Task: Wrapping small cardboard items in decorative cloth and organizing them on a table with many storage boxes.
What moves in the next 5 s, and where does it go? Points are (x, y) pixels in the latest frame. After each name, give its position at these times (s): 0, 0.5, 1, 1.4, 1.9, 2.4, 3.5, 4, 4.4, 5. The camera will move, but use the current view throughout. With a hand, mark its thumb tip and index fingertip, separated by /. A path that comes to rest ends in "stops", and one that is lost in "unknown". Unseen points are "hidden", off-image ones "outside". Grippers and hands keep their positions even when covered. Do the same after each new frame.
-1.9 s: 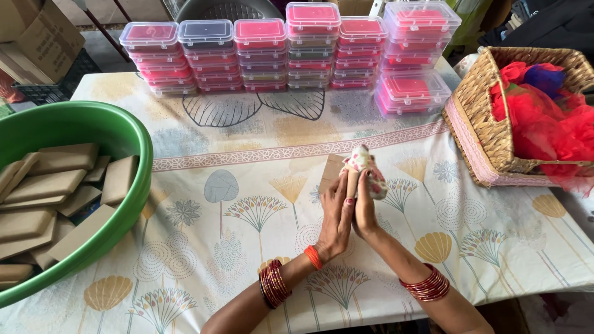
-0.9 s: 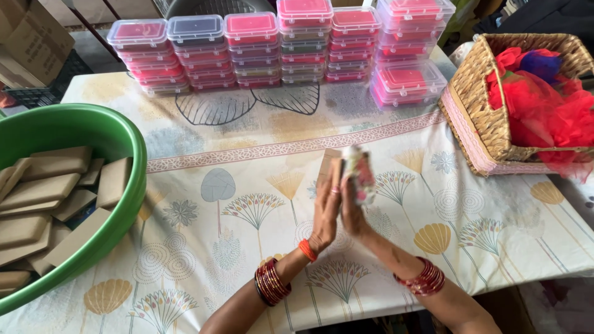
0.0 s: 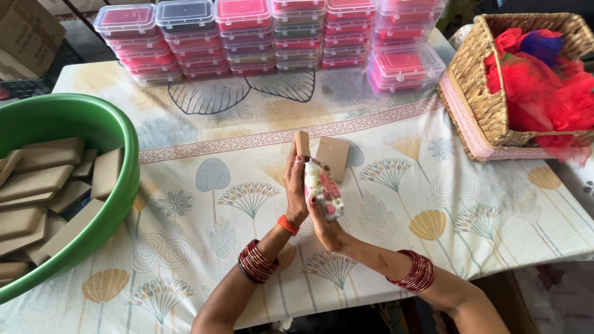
white floral cloth: (324, 188) (329, 180) (333, 176) (358, 150) (358, 153) (362, 153) (361, 144) (359, 141) (318, 170) (335, 163)
brown cardboard piece with tabs: (303, 151) (312, 153) (314, 153) (333, 166) (335, 168) (338, 173) (335, 182) (323, 177) (301, 174) (306, 172)
left hand: (302, 164)/(300, 143) (311, 167)/(313, 147) (310, 166)/(315, 145) (326, 171)/(328, 150) (330, 175)/(327, 149) (333, 178)/(333, 153) (326, 171)/(337, 157) (308, 166)/(328, 164) (295, 174)/(303, 158) (291, 166)/(300, 150)
right hand: (314, 196)/(308, 171) (318, 191)/(311, 164) (321, 185)/(316, 161) (340, 165)/(330, 159) (341, 163)/(328, 156) (345, 167)/(334, 152) (336, 157)/(333, 145) (337, 152)/(341, 144) (302, 181)/(297, 164) (315, 179)/(324, 151)

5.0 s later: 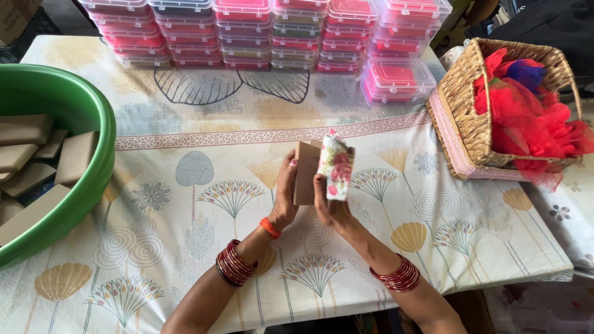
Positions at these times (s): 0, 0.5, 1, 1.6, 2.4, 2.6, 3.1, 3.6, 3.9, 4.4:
white floral cloth: (336, 166) (343, 164) (332, 168) (352, 153) (311, 193) (350, 157) (331, 169) (329, 174) (318, 181) (379, 154)
brown cardboard piece with tabs: (305, 173) (319, 178) (314, 182) (324, 180) (305, 157) (326, 179) (309, 172) (312, 170) (309, 150) (323, 174)
left hand: (292, 165)/(301, 150) (311, 172)/(322, 164) (304, 172)/(311, 149) (310, 170)/(315, 160) (312, 189)/(292, 159) (317, 171)/(324, 163) (299, 164)/(307, 152) (314, 181)/(314, 157) (301, 168)/(311, 155) (308, 163)/(324, 161)
right hand: (315, 180)/(326, 153) (324, 175)/(319, 156) (315, 183)/(313, 156) (332, 162)/(331, 148) (302, 210)/(297, 189) (331, 173)/(328, 159) (314, 180)/(304, 173) (313, 189)/(302, 167) (308, 189)/(302, 167) (378, 146)/(375, 142)

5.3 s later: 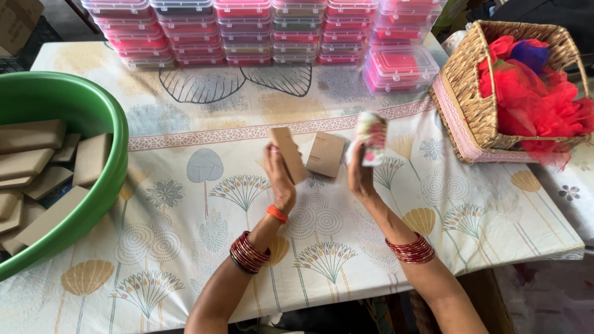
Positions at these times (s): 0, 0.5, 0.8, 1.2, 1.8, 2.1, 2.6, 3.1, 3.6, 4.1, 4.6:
white floral cloth: (368, 139) (352, 141) (362, 136) (366, 144) (337, 151) (322, 173) (321, 177) (318, 171) (317, 168) stops
brown cardboard piece with tabs: (290, 155) (304, 156) (302, 124) (309, 140) (321, 170) (306, 140) (303, 147) (299, 149) (297, 154) (303, 157) (302, 154)
left hand: (277, 151)/(282, 143) (292, 148)/(299, 139) (286, 117)/(298, 114) (308, 130)/(306, 119) (315, 158)/(323, 154) (316, 161)/(311, 148) (310, 170)/(307, 157) (302, 167)/(304, 159) (289, 159)/(305, 154) (293, 160)/(308, 154) (293, 158)/(314, 156)
right hand: (362, 144)/(363, 135) (349, 147)/(346, 137) (357, 149)/(357, 138) (356, 147)/(358, 128) (327, 162)/(313, 160) (314, 183)/(307, 161) (305, 189)/(300, 158) (306, 181)/(299, 155) (306, 176)/(298, 158) (311, 178)/(301, 159) (307, 181)/(298, 162)

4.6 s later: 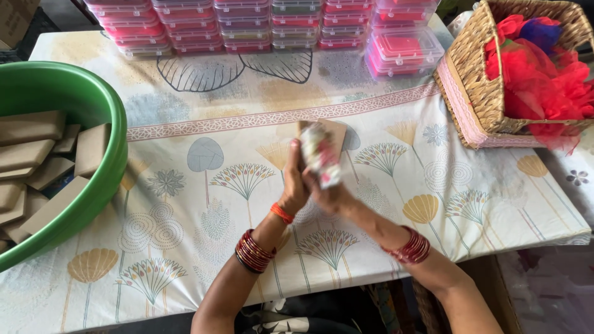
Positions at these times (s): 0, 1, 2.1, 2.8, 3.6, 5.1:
white floral cloth: (321, 155) (303, 172) (321, 152) (327, 150) (338, 132) (328, 154)
brown cardboard piece with tabs: (303, 142) (307, 138) (301, 155) (307, 156) (312, 156) (309, 145)
left hand: (293, 147)/(314, 145) (290, 152)/(308, 142) (290, 144)/(308, 136) (295, 146)/(315, 140) (294, 142)/(315, 141) (306, 153)/(311, 136)
right hand: (307, 169)/(298, 151) (298, 183)/(297, 151) (303, 168)/(308, 142) (309, 163)/(315, 134) (319, 143)/(328, 123) (320, 164)/(314, 144)

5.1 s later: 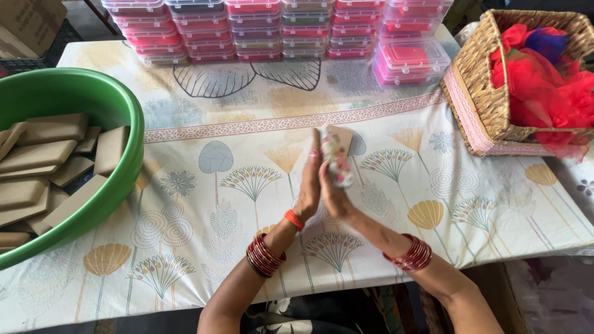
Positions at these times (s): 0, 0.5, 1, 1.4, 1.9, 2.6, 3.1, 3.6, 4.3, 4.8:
white floral cloth: (335, 157) (345, 149) (345, 140) (324, 158) (313, 172) (336, 147) (338, 146) (350, 115) (369, 133) (376, 120)
brown cardboard piece with tabs: (317, 148) (326, 158) (327, 169) (310, 162) (297, 141) (316, 166) (317, 162) (324, 141) (338, 103) (345, 83)
left hand: (314, 155)/(319, 139) (321, 158)/(327, 142) (317, 159)/(327, 149) (304, 160)/(322, 153) (291, 155)/(309, 145) (304, 155)/(321, 145) (305, 153)/(322, 144) (310, 129)/(328, 125) (340, 105)/(337, 97) (342, 87)/(338, 77)
right hand: (327, 166)/(322, 148) (331, 162)/(329, 144) (327, 151)/(329, 132) (317, 167)/(309, 154) (304, 186)/(307, 157) (317, 162)/(317, 142) (321, 159)/(325, 139) (329, 132)/(338, 106) (374, 144)/(379, 120) (309, 149)/(302, 127)

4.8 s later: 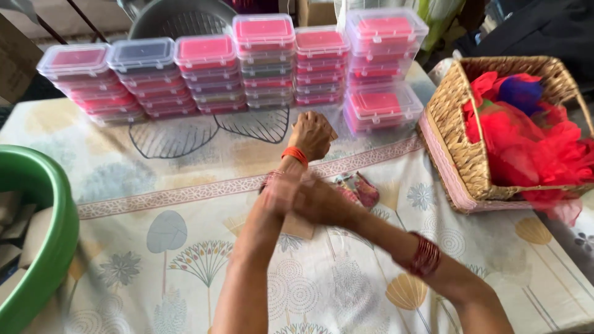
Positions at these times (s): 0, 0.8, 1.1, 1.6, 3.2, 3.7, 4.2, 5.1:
white floral cloth: (356, 190) (356, 190) (356, 190) (367, 188) (390, 187) stops
brown cardboard piece with tabs: (329, 132) (325, 136) (304, 164) (264, 209) (248, 222) stops
red mesh fabric piece: (524, 144) (524, 144) (524, 144) (524, 144) (585, 133) hidden hidden (318, 288)
left hand: (325, 136)/(320, 124) (320, 144)/(314, 133) (303, 179)/(296, 158) (271, 226)/(267, 204) (367, 283)/(379, 269) (368, 285)/(379, 271) (368, 285)/(378, 271) (311, 294)/(318, 285)
right hand: (279, 237)/(269, 213) (303, 216)/(281, 214) (365, 200)/(367, 172) (374, 207)/(365, 184) outside unknown

